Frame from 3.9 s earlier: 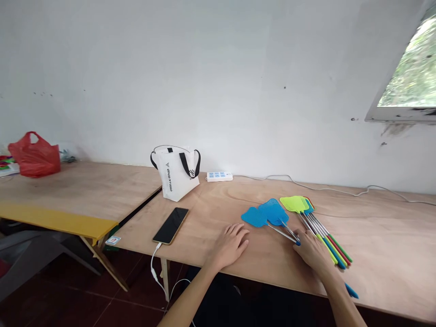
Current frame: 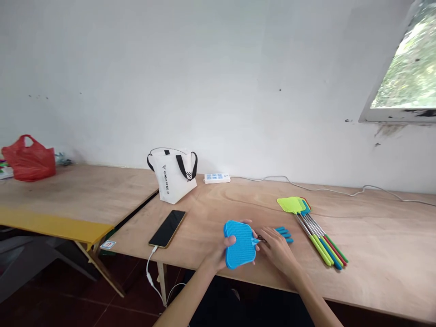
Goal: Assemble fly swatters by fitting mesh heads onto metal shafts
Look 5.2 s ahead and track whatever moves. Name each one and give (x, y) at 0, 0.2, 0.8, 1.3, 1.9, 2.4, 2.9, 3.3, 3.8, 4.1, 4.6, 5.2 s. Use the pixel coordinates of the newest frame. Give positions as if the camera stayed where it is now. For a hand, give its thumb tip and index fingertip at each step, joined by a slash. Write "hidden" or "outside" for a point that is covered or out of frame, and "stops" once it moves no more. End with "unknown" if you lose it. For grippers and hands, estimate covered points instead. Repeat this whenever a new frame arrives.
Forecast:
stack of blue mesh swatter heads: (239, 244) (231, 237) (209, 263) (195, 289) (207, 264) (201, 267) (203, 276) (140, 272) (82, 269) (198, 235) (220, 226) (283, 143)
bunch of blue-handled metal shafts: (275, 237) (272, 237) (265, 252) (273, 255) (271, 252) (270, 256) (279, 255) (281, 251) (320, 230) (283, 225) (270, 232) (260, 232)
left hand: (235, 240)/(251, 222) (221, 221)/(242, 217) (190, 237)/(221, 223) (166, 276)/(210, 247) (186, 239)/(221, 229) (178, 243)/(213, 231) (172, 264)/(215, 230) unknown
right hand: (259, 239)/(252, 237) (253, 236)/(252, 239) (242, 255)/(239, 257) (261, 257)/(262, 267) (246, 255)/(247, 260) (254, 254)/(256, 263) (252, 261)/(257, 267) (259, 257)/(263, 267) (313, 226)/(312, 229) (284, 210)/(278, 208) (269, 222)/(265, 216) (255, 226)/(249, 223)

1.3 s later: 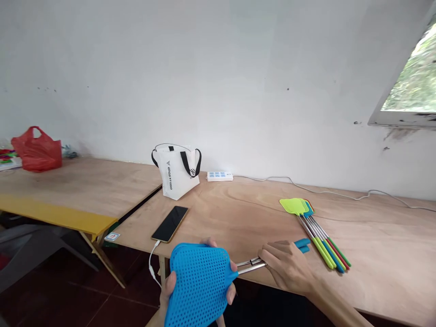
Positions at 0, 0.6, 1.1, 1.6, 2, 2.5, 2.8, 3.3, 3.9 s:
stack of blue mesh swatter heads: (199, 285) (210, 261) (205, 264) (207, 274) (144, 266) (88, 260) (203, 233) (224, 224) (291, 143)
bunch of blue-handled metal shafts: (278, 256) (275, 252) (274, 257) (282, 256) (284, 252) (325, 232) (288, 226) (275, 232) (264, 233)
left hand: (171, 271)/(215, 244) (191, 236)/(225, 227) (183, 239)/(217, 229) (177, 260)/(219, 228) unknown
right hand: (264, 257)/(265, 267) (249, 255)/(250, 259) (257, 254)/(259, 263) (256, 260)/(260, 267) (262, 257)/(266, 267) (319, 229)/(317, 232) (289, 211)/(283, 209) (274, 223)/(269, 217) (259, 226)/(253, 223)

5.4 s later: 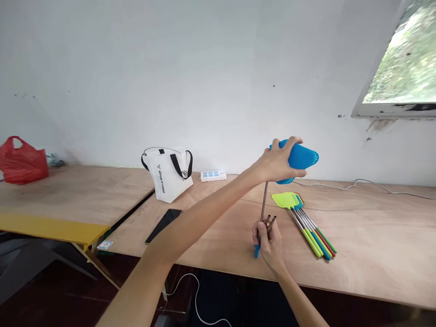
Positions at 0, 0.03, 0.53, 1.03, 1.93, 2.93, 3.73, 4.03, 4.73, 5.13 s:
stack of blue mesh swatter heads: (294, 159) (294, 158) (294, 175) (295, 180) (245, 176) (204, 217) (220, 235) (225, 241) (212, 225) (201, 217)
bunch of blue-handled metal shafts: (263, 231) (263, 231) (261, 233) (263, 235) (264, 228) outside (280, 249) (264, 235) (255, 221) (248, 224)
left hand: (306, 175)/(303, 145) (307, 176)/(303, 146) (303, 193)/(300, 163) (302, 198)/(300, 169) (255, 181)/(244, 162) (213, 215)/(204, 197) (216, 229)/(228, 212) (221, 235)/(236, 219) (218, 215)/(216, 214) (206, 211)/(204, 208)
right hand: (259, 224)/(259, 233) (259, 224)/(259, 232) (261, 222)/(260, 227) (261, 225)/(257, 231) (259, 215)/(260, 230) outside (265, 244)/(265, 244) (253, 215)/(255, 220) (248, 222)/(251, 227) (238, 228)/(238, 222)

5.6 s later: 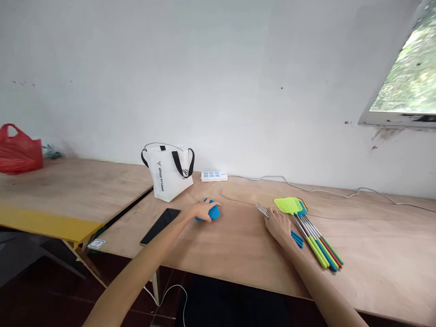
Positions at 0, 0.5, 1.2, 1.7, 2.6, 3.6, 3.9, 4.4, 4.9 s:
stack of blue mesh swatter heads: (211, 212) (211, 197) (208, 195) (208, 198) (203, 193) stops
bunch of blue-handled metal shafts: (280, 225) (280, 226) (285, 225) (280, 225) (261, 221) (249, 221) stops
stack of lime and teal mesh swatter heads: (290, 205) (290, 205) (290, 205) (290, 205) (290, 205) (289, 206) (289, 205) (293, 205) (276, 187)
bunch of lime- and teal-handled metal shafts: (315, 243) (315, 243) (315, 243) (315, 243) (315, 243) (314, 243) (311, 244) (311, 241) (303, 233)
left hand: (207, 222)/(219, 206) (221, 207)/(220, 196) (217, 203)/(217, 197) (217, 207)/(216, 200) (212, 200)/(214, 195) (243, 222)/(247, 213) (244, 222)/(247, 215) (244, 222)/(247, 215) (241, 208)/(243, 204)
right hand: (269, 217)/(269, 216) (269, 217)/(267, 215) (274, 217)/(272, 216) (276, 209)/(275, 210) (255, 217)/(256, 211) (299, 226)/(301, 224) (299, 227)/(299, 221) (299, 220)/(302, 220) (285, 209)/(286, 211)

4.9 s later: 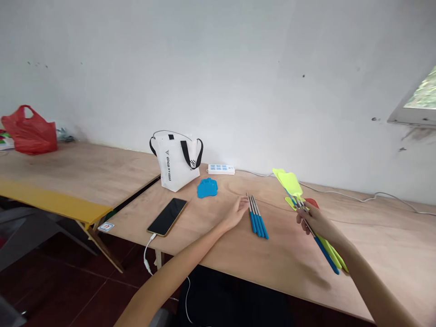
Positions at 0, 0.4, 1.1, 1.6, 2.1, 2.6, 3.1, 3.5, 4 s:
stack of lime and teal mesh swatter heads: (288, 184) (281, 180) (259, 239) (225, 283) (226, 291) (242, 293) (219, 218) (213, 199) (211, 193)
bunch of lime- and teal-handled metal shafts: (316, 235) (285, 231) (301, 251) (300, 271) (309, 277) (326, 281) (399, 268) (377, 265) (353, 265)
left hand: (248, 204)/(250, 199) (259, 163)/(275, 171) (265, 228)/(293, 215) (191, 300)/(262, 282) (194, 317)/(243, 257) (226, 286)/(252, 258) unknown
right hand: (296, 208)/(296, 211) (280, 211)/(275, 212) (283, 246)/(270, 248) (275, 276)/(268, 291) (276, 281)/(271, 295) (292, 289)/(289, 306) (386, 267)/(374, 254) (369, 266)/(357, 256) (352, 267)/(340, 258)

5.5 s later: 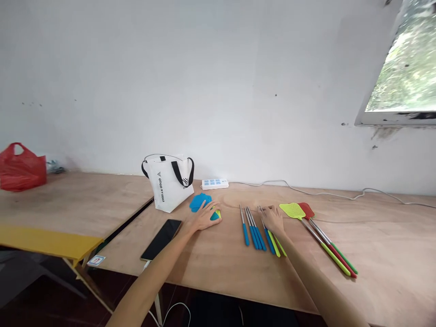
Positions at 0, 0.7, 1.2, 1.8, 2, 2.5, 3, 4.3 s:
stack of lime and teal mesh swatter heads: (213, 215) (209, 220) (213, 219) (212, 205) (207, 215) (207, 214) (208, 212) (208, 207)
left hand: (222, 220)/(222, 212) (206, 206)/(202, 202) (205, 203)/(206, 204) (198, 200)/(203, 203) (199, 202)/(202, 202) (205, 208)/(203, 201) (208, 204)/(203, 202) (204, 201)/(201, 197)
right hand: (260, 211)/(260, 211) (208, 211)/(215, 209) unknown

